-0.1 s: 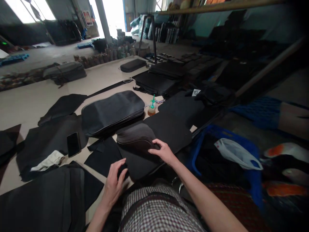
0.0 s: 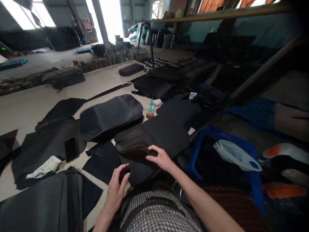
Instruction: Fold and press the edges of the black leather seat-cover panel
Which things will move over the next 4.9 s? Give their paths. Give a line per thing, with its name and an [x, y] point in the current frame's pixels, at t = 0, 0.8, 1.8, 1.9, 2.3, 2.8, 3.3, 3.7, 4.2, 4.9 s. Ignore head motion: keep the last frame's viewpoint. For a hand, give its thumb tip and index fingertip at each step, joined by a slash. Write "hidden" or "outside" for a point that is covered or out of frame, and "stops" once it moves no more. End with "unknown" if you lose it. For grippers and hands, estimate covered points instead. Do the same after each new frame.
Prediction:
left hand: [127, 174]/[126, 165] [127, 152]/[129, 152] [135, 151]/[131, 147] [134, 151]/[132, 148] [135, 185]/[136, 167] [132, 171]/[136, 169] [136, 165]/[136, 161] [134, 166]/[136, 165] [134, 167]/[137, 158] [134, 168]/[138, 161]
right hand: [148, 157]/[148, 152] [151, 173]/[149, 169] [149, 170]/[145, 168] [149, 167]/[144, 165] [149, 155]/[145, 156] [150, 151]/[146, 149] [149, 164]/[145, 161] [148, 160]/[145, 158] [149, 159]/[145, 158] [150, 162]/[145, 160]

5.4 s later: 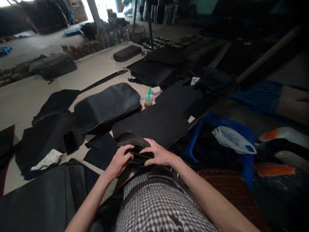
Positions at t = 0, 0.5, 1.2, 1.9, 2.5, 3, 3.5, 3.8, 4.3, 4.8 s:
left hand: [130, 159]/[132, 159] [131, 161]/[133, 160] [130, 163]/[134, 160] [130, 161]/[135, 155] [131, 160]/[132, 157] [128, 166]/[135, 163] [129, 159]/[131, 157] [132, 155]/[133, 153] [131, 153]/[133, 151] [132, 171]/[137, 163]
right hand: [146, 164]/[141, 154] [147, 154]/[141, 152] [146, 153]/[141, 151] [146, 153]/[141, 151] [145, 159]/[141, 154] [146, 154]/[141, 152] [145, 156]/[140, 154] [145, 158]/[141, 154] [145, 156]/[142, 151] [145, 147]/[144, 143]

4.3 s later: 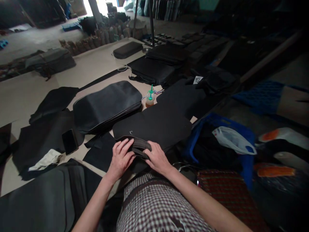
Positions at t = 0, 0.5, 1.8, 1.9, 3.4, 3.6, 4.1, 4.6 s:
left hand: [133, 156]/[135, 154] [134, 174]/[138, 165] [137, 158]/[134, 158] [137, 157]/[134, 157] [132, 158]/[133, 156] [132, 159]/[133, 157] [132, 158]/[133, 156] [133, 162]/[135, 161]
right hand: [147, 158]/[144, 153] [148, 149]/[146, 145] [147, 158]/[143, 155] [148, 155]/[142, 154] [151, 151]/[143, 154] [150, 151]/[142, 153] [148, 156]/[142, 154] [148, 155]/[141, 153]

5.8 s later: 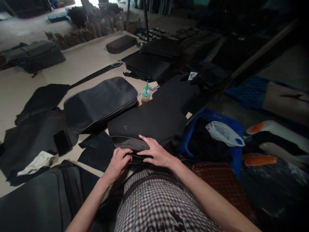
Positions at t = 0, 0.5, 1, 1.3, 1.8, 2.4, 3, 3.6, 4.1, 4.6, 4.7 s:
left hand: [128, 160]/[131, 160] [130, 157]/[132, 156] [130, 173]/[135, 165] [131, 171]/[135, 163] [133, 163]/[133, 162] [131, 164]/[137, 157] [132, 163]/[133, 161] [130, 167]/[133, 163] [131, 165]/[133, 162] stops
right hand: [145, 160]/[138, 154] [144, 157]/[138, 153] [146, 153]/[138, 152] [145, 153]/[138, 152] [144, 156]/[138, 154] [147, 154]/[138, 153] [146, 161]/[139, 155] [146, 155]/[139, 154] [144, 162]/[139, 157] stops

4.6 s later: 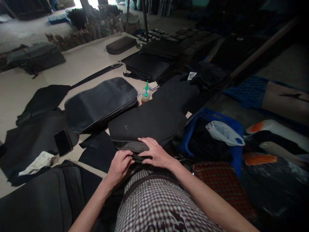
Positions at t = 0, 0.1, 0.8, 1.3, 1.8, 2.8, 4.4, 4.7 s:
stack of long black leather panels: [147, 125] [147, 125] [147, 125] [147, 125] [148, 124] [149, 122] hidden [154, 127]
left hand: [131, 162]/[133, 159] [131, 162]/[133, 159] [132, 162]/[133, 160] [131, 162]/[133, 160] [131, 160]/[132, 158] [115, 147]/[121, 133] [203, 149]/[211, 141] [113, 161]/[109, 151]
right hand: [143, 162]/[139, 156] [143, 161]/[139, 156] [143, 161]/[139, 156] [144, 158]/[139, 156] [143, 155]/[139, 154] [146, 151]/[138, 153] unknown

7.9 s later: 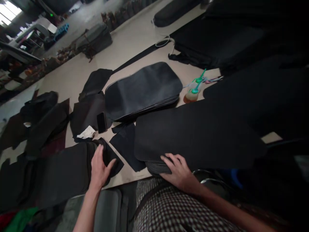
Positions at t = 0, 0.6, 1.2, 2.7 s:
stack of long black leather panels: [193, 135] [195, 136] [195, 134] [218, 127]
left hand: [114, 159]/[104, 146] [153, 149]/[140, 126] [153, 145]/[157, 130] [175, 141]/[175, 124]
right hand: [164, 173]/[161, 170] [182, 163]/[168, 160] [183, 167]/[170, 165] [231, 162]/[224, 148]

